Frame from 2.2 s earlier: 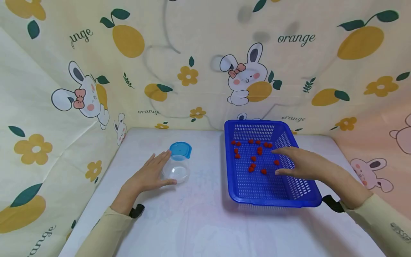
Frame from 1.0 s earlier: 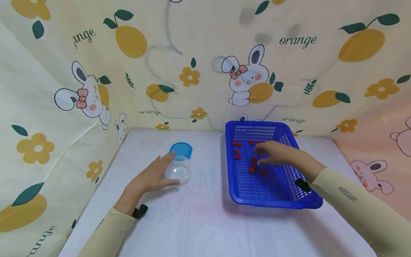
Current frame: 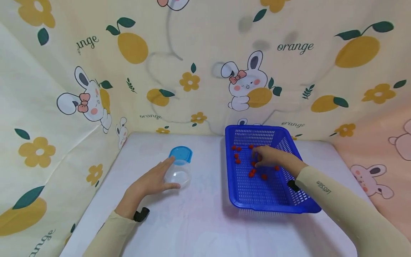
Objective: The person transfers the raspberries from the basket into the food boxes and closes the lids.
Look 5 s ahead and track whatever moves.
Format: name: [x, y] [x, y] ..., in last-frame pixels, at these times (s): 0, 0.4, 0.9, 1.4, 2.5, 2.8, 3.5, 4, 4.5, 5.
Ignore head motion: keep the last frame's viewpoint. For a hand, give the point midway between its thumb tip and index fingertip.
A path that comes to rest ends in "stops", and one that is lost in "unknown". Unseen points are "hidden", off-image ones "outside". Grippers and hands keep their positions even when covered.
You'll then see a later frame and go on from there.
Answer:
red raspberry: [253, 163] [253, 163] [253, 163] [249, 156] [227, 149] [219, 152] [200, 156] [191, 160] [188, 161] [184, 182]
right hand: [257, 163] [257, 165] [256, 164] [252, 160] [230, 152] [222, 155] [204, 160] [195, 163] [192, 163] [201, 157]

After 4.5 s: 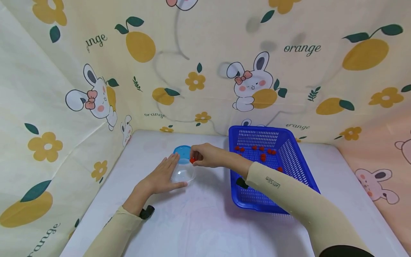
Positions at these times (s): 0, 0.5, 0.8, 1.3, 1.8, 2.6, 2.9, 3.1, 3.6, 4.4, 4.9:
red raspberry: [192, 161] [187, 181] [187, 181] [187, 181] [187, 181] hidden hidden hidden hidden hidden hidden
red raspberry: [241, 162] [241, 162] [241, 162] [241, 162] [241, 162] [241, 162] [241, 162] [240, 162] [241, 162] [243, 153] [243, 149]
right hand: [196, 163] [204, 157] [215, 152] [235, 148] [244, 153] [244, 162] [243, 162] [243, 162] [243, 162] [247, 156] [247, 152]

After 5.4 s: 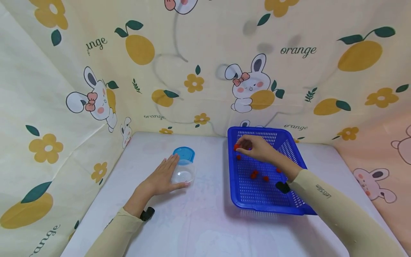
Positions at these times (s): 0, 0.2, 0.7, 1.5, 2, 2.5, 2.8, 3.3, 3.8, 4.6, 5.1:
red raspberry: [236, 146] [233, 146] [218, 150] [202, 155] [195, 161] [190, 163] [190, 167] [181, 175] stops
right hand: [240, 150] [236, 150] [222, 153] [206, 159] [199, 163] [195, 165] [194, 165] [204, 156] [220, 151] [239, 153] [243, 154]

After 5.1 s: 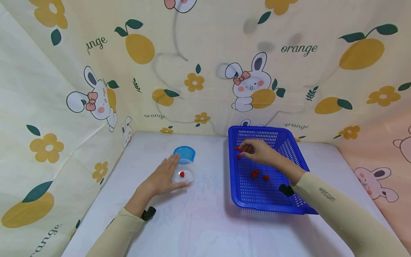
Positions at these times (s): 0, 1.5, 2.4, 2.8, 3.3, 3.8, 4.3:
red raspberry: [240, 156] [240, 156] [240, 156] [240, 156] [240, 156] [242, 150] [244, 140]
right hand: [244, 153] [243, 156] [243, 157] [243, 157] [243, 156] [245, 151] [248, 142]

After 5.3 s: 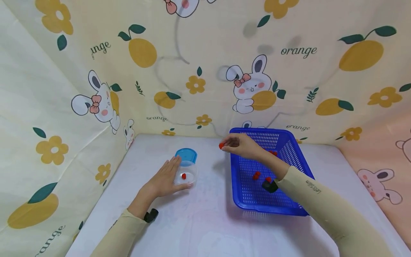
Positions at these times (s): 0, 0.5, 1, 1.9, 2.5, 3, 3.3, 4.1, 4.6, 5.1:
red raspberry: [222, 146] [203, 154] [195, 159] [187, 179] hidden hidden hidden hidden hidden hidden
right hand: [226, 148] [208, 156] [200, 161] [199, 160] [223, 146] [249, 144] [256, 146] [264, 157] [266, 155] [268, 156]

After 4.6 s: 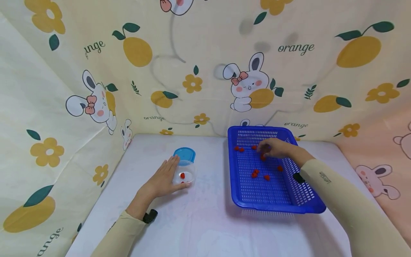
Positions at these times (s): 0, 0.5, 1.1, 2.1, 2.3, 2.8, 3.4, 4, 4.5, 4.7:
red raspberry: [263, 156] [263, 155] [263, 154] [254, 147] [251, 145] [235, 147] [213, 153] [197, 161] [190, 163] [189, 165]
right hand: [264, 154] [266, 154] [266, 155] [258, 147] [255, 146] [239, 147] [217, 155] [201, 162] [194, 164] [193, 164]

